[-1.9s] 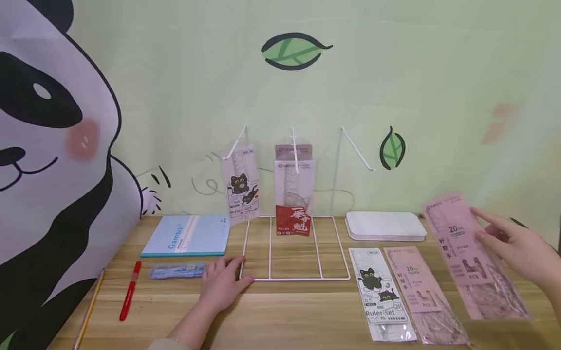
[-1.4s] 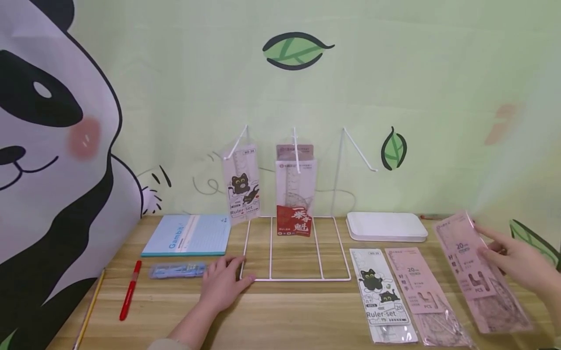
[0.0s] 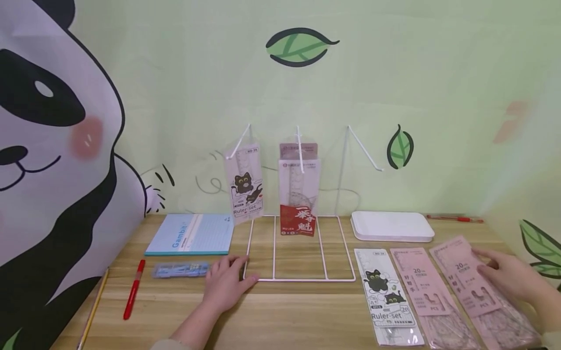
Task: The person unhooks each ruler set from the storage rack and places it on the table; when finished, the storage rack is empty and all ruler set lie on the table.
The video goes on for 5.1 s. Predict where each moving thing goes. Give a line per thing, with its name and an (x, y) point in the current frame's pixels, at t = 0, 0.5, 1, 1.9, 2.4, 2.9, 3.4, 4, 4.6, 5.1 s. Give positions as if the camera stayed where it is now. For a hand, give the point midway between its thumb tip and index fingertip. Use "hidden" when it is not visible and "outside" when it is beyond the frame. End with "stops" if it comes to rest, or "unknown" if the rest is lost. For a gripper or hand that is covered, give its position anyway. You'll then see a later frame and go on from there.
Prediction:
right hand: (456, 249) (453, 261) (450, 266) (452, 256) (420, 238) (356, 208) (329, 191) (318, 182) stops

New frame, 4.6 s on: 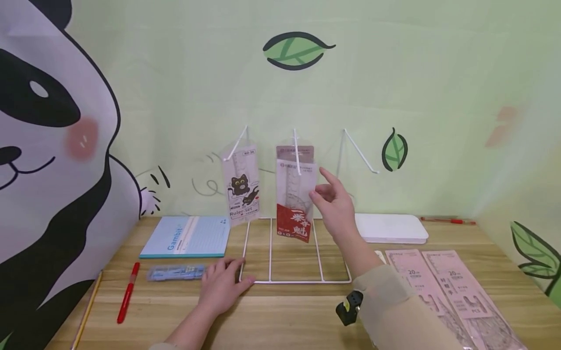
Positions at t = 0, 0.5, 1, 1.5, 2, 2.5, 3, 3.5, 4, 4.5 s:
red and white ruler set: (295, 200) (299, 206) (304, 213) (312, 220) (320, 226) (326, 227) (326, 228) (334, 228) (334, 228) (360, 243)
right hand: (310, 180) (313, 182) (317, 187) (323, 190) (326, 193) (331, 193) (330, 193) (334, 192) (335, 192) (353, 203)

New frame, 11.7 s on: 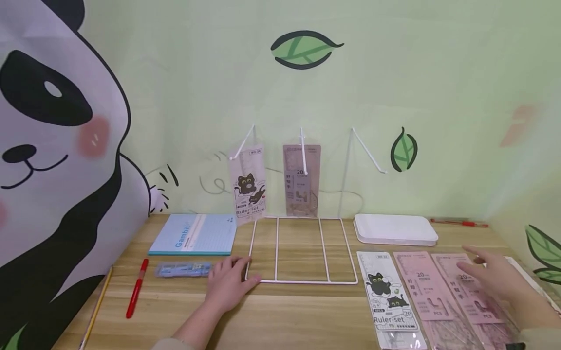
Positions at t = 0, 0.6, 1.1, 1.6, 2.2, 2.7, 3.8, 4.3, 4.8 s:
pink ruler set: (302, 181) (302, 181) (302, 181) (302, 181) (302, 181) (301, 181) (305, 196) (309, 207) (317, 212)
right hand: (442, 247) (380, 224) (341, 208) (324, 186) (311, 177) (311, 174) (315, 178) (321, 186) (328, 189)

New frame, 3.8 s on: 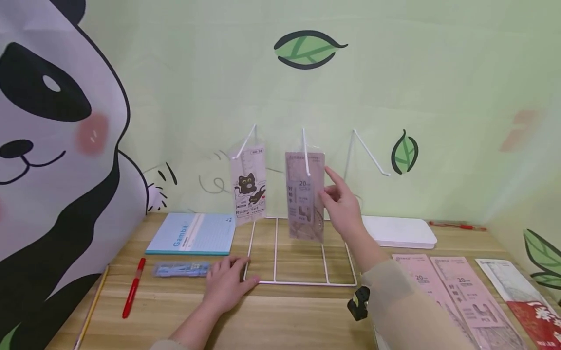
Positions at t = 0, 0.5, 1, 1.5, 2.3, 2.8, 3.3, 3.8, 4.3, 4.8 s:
pink ruler set: (305, 196) (310, 208) (318, 213) (324, 222) (336, 233) (341, 254) (334, 286) (325, 305) (321, 311) (318, 318)
right hand: (316, 179) (322, 187) (329, 190) (333, 196) (343, 206) (338, 223) (318, 251) (305, 269) (295, 277) (289, 290)

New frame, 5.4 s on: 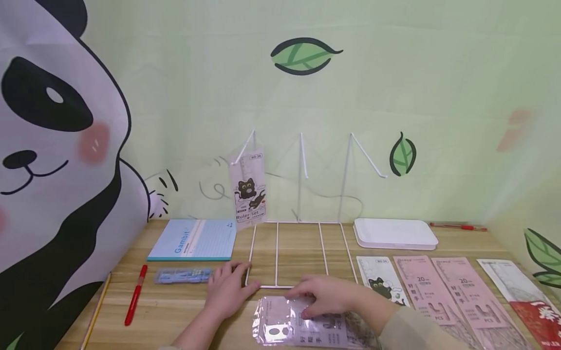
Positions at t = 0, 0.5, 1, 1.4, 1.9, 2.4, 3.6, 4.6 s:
black cat ruler set: (249, 190) (249, 190) (249, 190) (249, 190) (249, 190) (249, 190) (249, 189) (248, 203)
right hand: (289, 296) (289, 297) (287, 296) (287, 296) (284, 279) (267, 222) (256, 175) (258, 180)

